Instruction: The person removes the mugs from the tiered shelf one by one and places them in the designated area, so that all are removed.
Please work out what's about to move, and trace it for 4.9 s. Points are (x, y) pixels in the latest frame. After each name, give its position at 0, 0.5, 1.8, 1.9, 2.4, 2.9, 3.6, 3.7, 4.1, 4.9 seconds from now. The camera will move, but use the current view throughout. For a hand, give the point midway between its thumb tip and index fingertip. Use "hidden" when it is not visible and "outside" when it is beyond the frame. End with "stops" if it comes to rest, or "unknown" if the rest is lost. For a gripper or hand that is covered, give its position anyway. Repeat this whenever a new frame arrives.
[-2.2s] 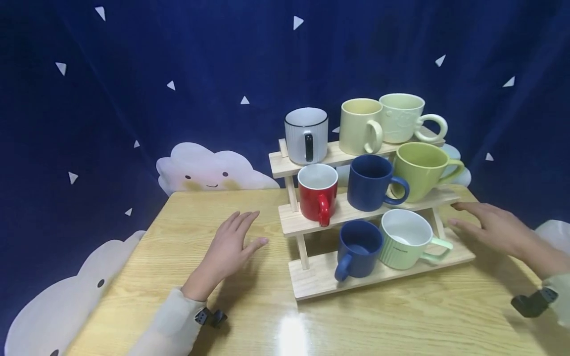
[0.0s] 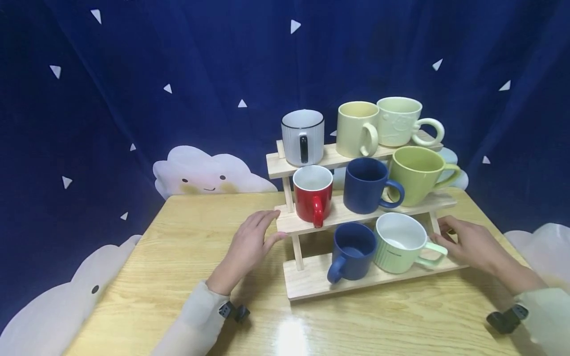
left hand: (285, 223) (281, 217) (281, 216) (280, 216) (280, 216) (281, 216) (280, 216) (279, 215) (277, 202) (292, 162)
right hand: (436, 232) (433, 234) (435, 234) (434, 233) (433, 232) (436, 242) (437, 253) (437, 253) (440, 256) (442, 258)

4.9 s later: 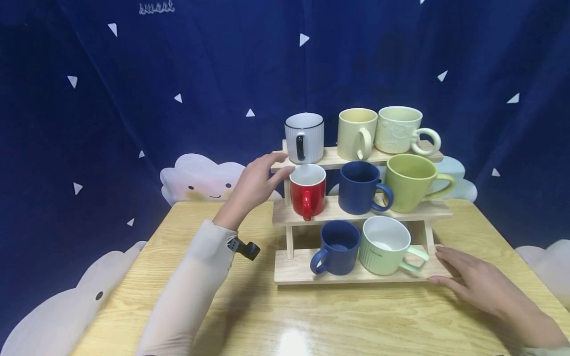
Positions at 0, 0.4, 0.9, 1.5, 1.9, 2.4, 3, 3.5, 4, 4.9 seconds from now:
white mug with black rim and handle: (305, 137) (305, 137) (305, 137) (303, 138) (303, 138) (302, 138) (287, 131) (253, 128) (231, 136) (226, 172)
left hand: (292, 162) (303, 151) (308, 148) (296, 146) (296, 143) (290, 138) (270, 130) (236, 130) (214, 137) (211, 175)

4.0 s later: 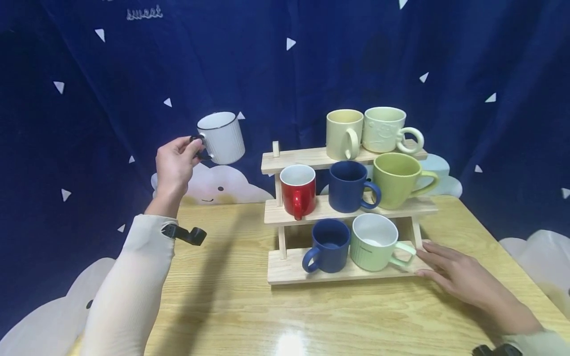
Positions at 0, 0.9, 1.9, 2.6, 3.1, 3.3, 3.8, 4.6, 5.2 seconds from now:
white mug with black rim and handle: (221, 138) (218, 173) (199, 203) (180, 213) (180, 212) (179, 212) stops
left hand: (204, 140) (203, 177) (188, 211) (169, 222) (165, 222) (164, 223) (158, 219) (188, 188) (225, 168)

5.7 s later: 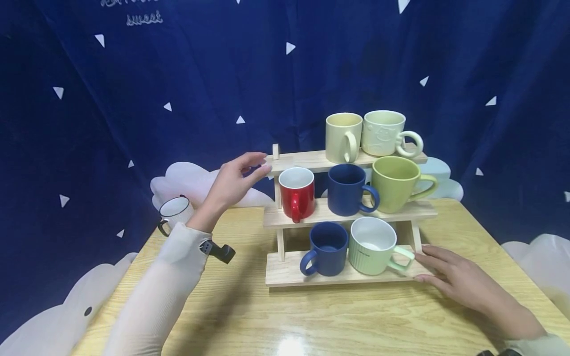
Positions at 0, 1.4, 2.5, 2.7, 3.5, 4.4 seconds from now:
left hand: (271, 162) (351, 152) (348, 147) (344, 145) (334, 143) (328, 143)

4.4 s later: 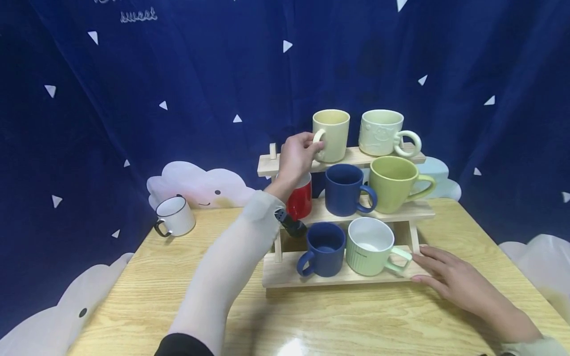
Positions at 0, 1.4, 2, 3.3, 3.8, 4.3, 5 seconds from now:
pale yellow mug: (330, 136) (275, 127) (245, 138) (210, 183) (209, 198) (206, 206) (206, 211)
left hand: (325, 143) (266, 133) (232, 145) (202, 192) (201, 207) (197, 215) (199, 219)

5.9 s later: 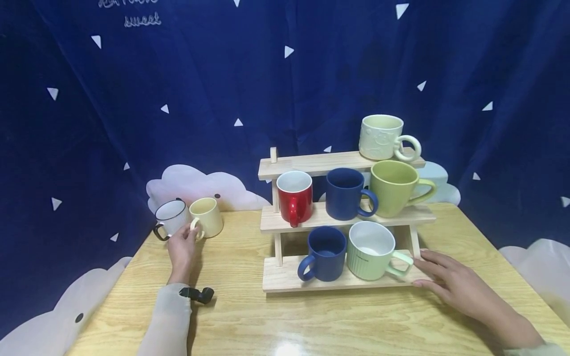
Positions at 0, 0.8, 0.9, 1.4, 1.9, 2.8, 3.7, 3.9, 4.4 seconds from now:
pale yellow mug: (207, 218) (210, 216) (211, 216) (211, 217) (212, 218) (219, 222) stops
left hand: (198, 226) (204, 227) (204, 226) (204, 227) (202, 226) (208, 198) (260, 164) (271, 159) (309, 150)

